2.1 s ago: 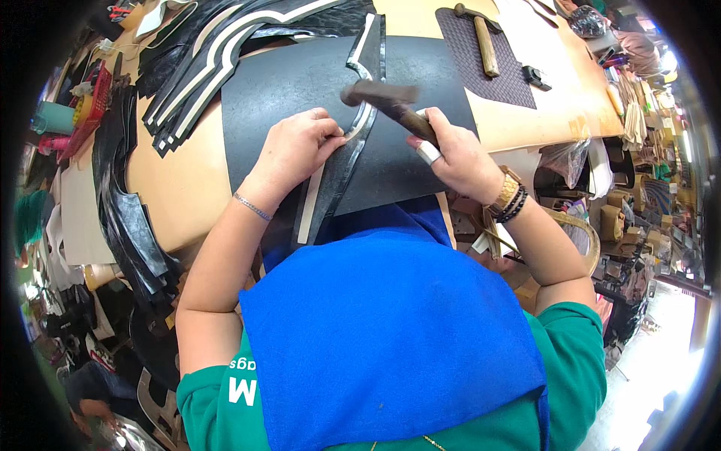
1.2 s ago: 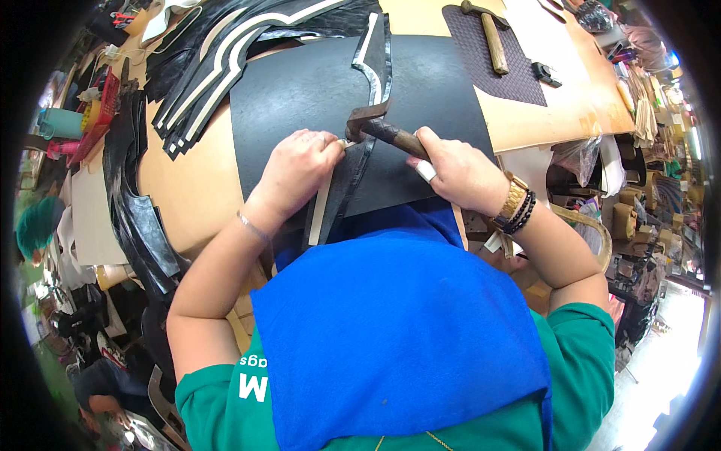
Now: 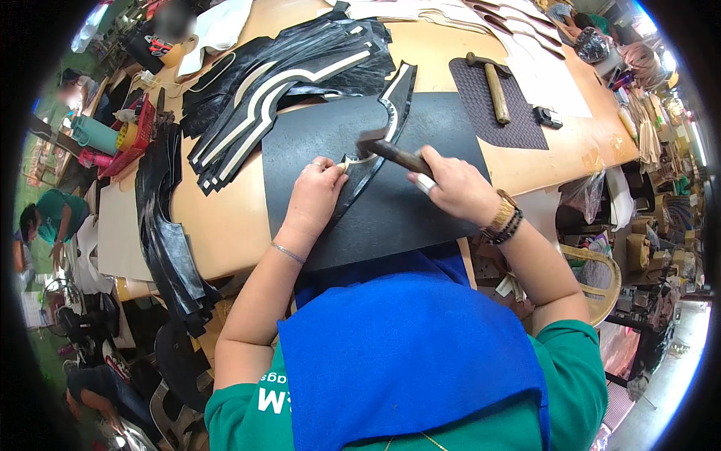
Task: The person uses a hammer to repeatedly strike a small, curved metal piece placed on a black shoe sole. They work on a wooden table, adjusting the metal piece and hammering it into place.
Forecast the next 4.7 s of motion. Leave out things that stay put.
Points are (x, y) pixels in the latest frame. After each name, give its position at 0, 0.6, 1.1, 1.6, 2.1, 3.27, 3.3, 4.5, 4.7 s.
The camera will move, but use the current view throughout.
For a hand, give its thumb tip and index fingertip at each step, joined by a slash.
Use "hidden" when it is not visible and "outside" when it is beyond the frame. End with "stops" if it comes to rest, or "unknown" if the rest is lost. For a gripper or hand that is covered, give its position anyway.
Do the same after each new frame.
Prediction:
dark-handled cobbler's hammer: (399, 156) (367, 164) (355, 189) (341, 199) (454, 155) (448, 158) (447, 158) (480, 151) (480, 153)
curved black leather piece with cream strip: (375, 158) (371, 160) (367, 170) (366, 164) (346, 170) (160, 207) stops
curved black leather piece with cream strip: (273, 92) (273, 92) (273, 92) (273, 92) (273, 92) (279, 91) (276, 91) (382, 193) (388, 195)
left hand: (343, 177)/(340, 166) (330, 199)/(330, 188) (319, 227)/(316, 215) (316, 230)/(309, 230) (351, 191)/(337, 166) (251, 117)/(230, 102) (248, 117)/(230, 103) (424, 154)/(417, 133) (433, 147)/(421, 132)
right hand: (413, 175)/(428, 166) (383, 185)/(397, 172) (373, 207)/(386, 191) (361, 216)/(372, 199) (456, 173)/(466, 173) (451, 180)/(465, 177) (450, 180)/(464, 178) (484, 175)/(497, 176) (486, 176)/(495, 174)

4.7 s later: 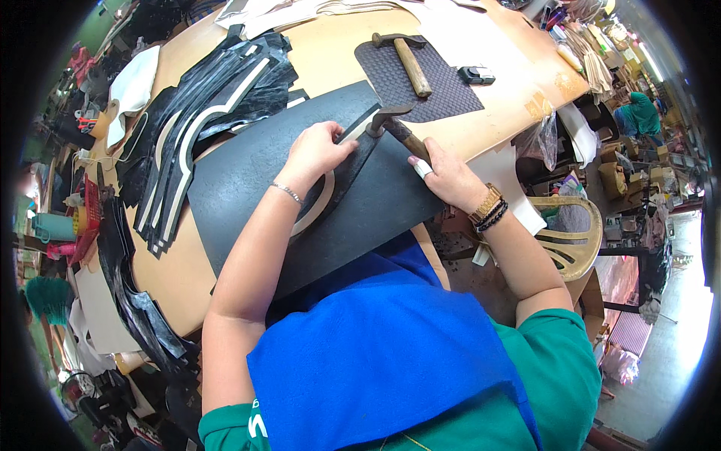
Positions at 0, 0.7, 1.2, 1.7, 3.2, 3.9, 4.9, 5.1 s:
dark-handled cobbler's hammer: (403, 135) (390, 123) (382, 132) (370, 134) (362, 164) (365, 162) (351, 157) (342, 160)
curved black leather piece with cream strip: (324, 205) (326, 205) (325, 207) (322, 214) (299, 198) (298, 202) stops
left hand: (352, 145)/(338, 133) (347, 146)/(345, 136) (333, 161)/(331, 152) (321, 170)/(322, 166) (312, 187)/(298, 185) (315, 185)/(310, 179) (311, 198)/(302, 197) (306, 201)/(295, 199)
right hand: (415, 158)/(426, 152) (401, 142)/(412, 134) (391, 148)/(398, 135) (379, 157)/(392, 148) (378, 186)/(391, 174) (378, 181)/(390, 169) (366, 174)/(376, 159) (359, 178)/(369, 160)

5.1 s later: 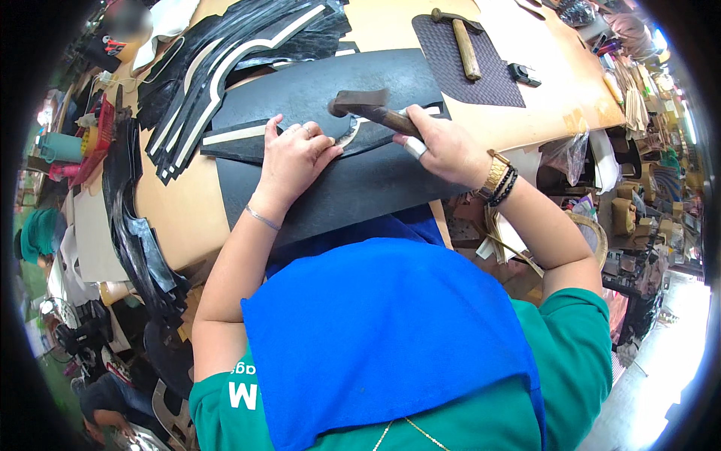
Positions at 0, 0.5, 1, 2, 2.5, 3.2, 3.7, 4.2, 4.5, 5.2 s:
dark-handled cobbler's hammer: (385, 117) (380, 122) (370, 124) (377, 128) (399, 123) (389, 130) (386, 145) (380, 150) (373, 150) (383, 134)
curved black leather piece with cream strip: (329, 151) (328, 159) (337, 159) (346, 155) (363, 141) (361, 146) (359, 146) (358, 145) (355, 145) (364, 138)
left hand: (337, 150)/(327, 147) (324, 154)/(326, 150) (313, 159)/(317, 152) (337, 161)/(330, 154) (354, 143)/(341, 138) (336, 158)/(330, 154) (328, 164)/(325, 156) (327, 166)/(325, 163) (330, 195)/(324, 176) (317, 152)/(313, 134)
right hand: (399, 138)/(411, 124) (391, 143)/(409, 133) (385, 148)/(396, 135) (394, 151)/(408, 137) (409, 145)/(425, 136) (403, 150)/(419, 139) (404, 169)/(418, 157) (399, 177)/(414, 165) (392, 176)/(406, 161) (397, 158)/(413, 150)

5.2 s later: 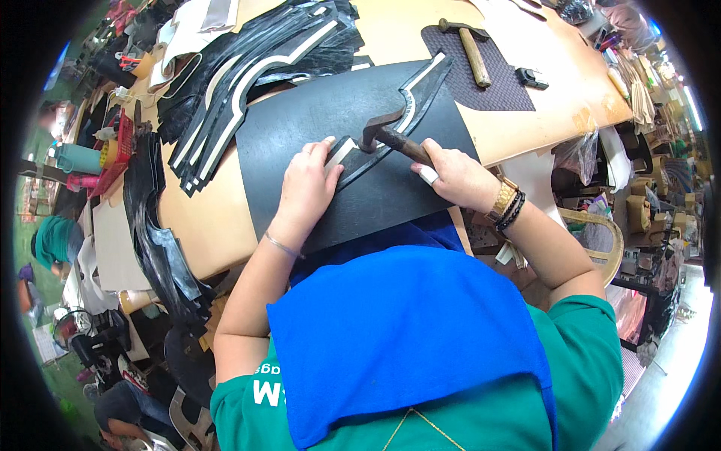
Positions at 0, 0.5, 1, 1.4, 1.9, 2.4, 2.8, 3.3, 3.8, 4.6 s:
dark-handled cobbler's hammer: (401, 143) (387, 125) (375, 139) (359, 153) (350, 165) (462, 106) (454, 104) (450, 105) (448, 107) (457, 108)
curved black leather piece with cream strip: (386, 147) (385, 149) (382, 149) (383, 146) (367, 152) (284, 135) (147, 225) (145, 214) stops
stack of black leather pieces with cream strips: (229, 81) (229, 81) (229, 81) (229, 81) (229, 81) (229, 81) (229, 81) (241, 74) (241, 66) (318, 79)
left hand: (339, 163)/(334, 146) (338, 162)/(338, 151) (323, 180)/(327, 161) (311, 194)/(313, 182) (276, 216)/(274, 212) (279, 150)/(282, 147) (131, 217)/(125, 217) (253, 86)/(204, 70) (235, 83)/(220, 54) (302, 99)/(293, 81)
right hand: (415, 166)/(430, 158) (394, 148)/(407, 136) (391, 158)/(402, 144) (378, 175)/(386, 156) (368, 183)/(383, 169) (457, 121)/(443, 125) (451, 123)/(438, 126) (447, 122)/(437, 126) (443, 121)/(433, 125) (450, 120)/(437, 121)

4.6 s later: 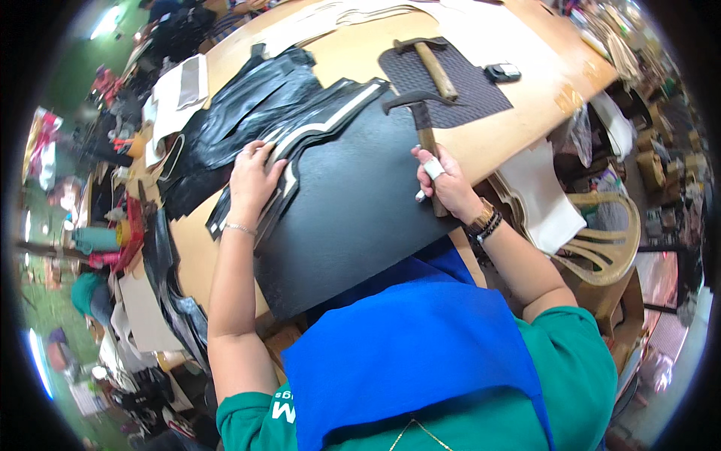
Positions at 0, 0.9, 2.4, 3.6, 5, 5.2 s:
dark-handled cobbler's hammer: (426, 135) (481, 179) (443, 151) (416, 153) (406, 180) (408, 179)
curved black leather piece with cream strip: hidden hidden (367, 223) (366, 238) (351, 234) (350, 229)
stack of black leather pieces with cream strips: (288, 141) (283, 146) (267, 159) stops
left hand: (282, 162)/(270, 146) (276, 157)/(269, 146) (395, 154)/(391, 144) (368, 194)/(368, 183) (361, 233)/(344, 209) (359, 228)/(344, 213)
right hand: (421, 150)/(410, 154) (453, 201)/(465, 185) (450, 174)/(465, 169) (422, 171)/(434, 161) (417, 201)/(432, 190) (421, 200)/(435, 191)

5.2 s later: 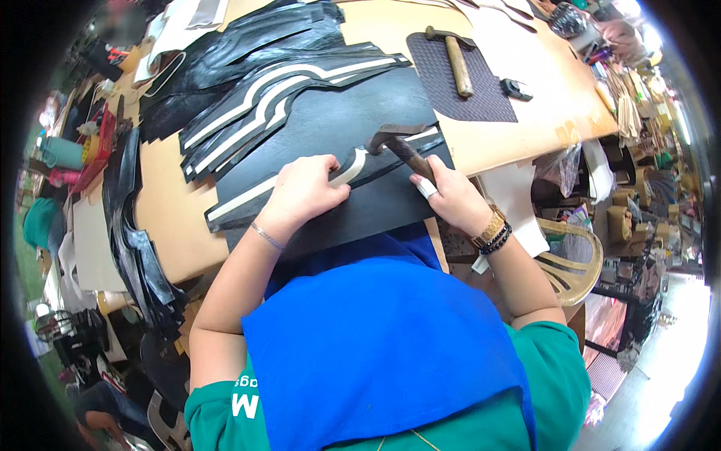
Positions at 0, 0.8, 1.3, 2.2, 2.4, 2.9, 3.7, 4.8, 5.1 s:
dark-handled cobbler's hammer: (408, 154) (408, 146) (403, 138) (397, 149) (399, 153) (392, 153) (398, 150) (397, 159) (383, 173)
curved black leather piece with cream strip: (336, 188) (337, 179) (336, 181) (332, 185) (333, 186) (332, 188) (345, 186) (356, 175) (356, 176)
left hand: (346, 190)/(332, 170) (363, 163)/(357, 159) (364, 164)/(358, 161) (349, 175)/(345, 168) (341, 179)/(337, 174) (328, 185)/(323, 179) (339, 186)/(334, 179) stops
right hand: (416, 178)/(430, 174) (414, 166)/(429, 157) (409, 159)/(421, 147) (405, 173)/(418, 160) (409, 175)/(422, 163) (403, 176)/(418, 163) (405, 172)/(419, 159) (406, 185)/(420, 172) (397, 199)/(413, 187)

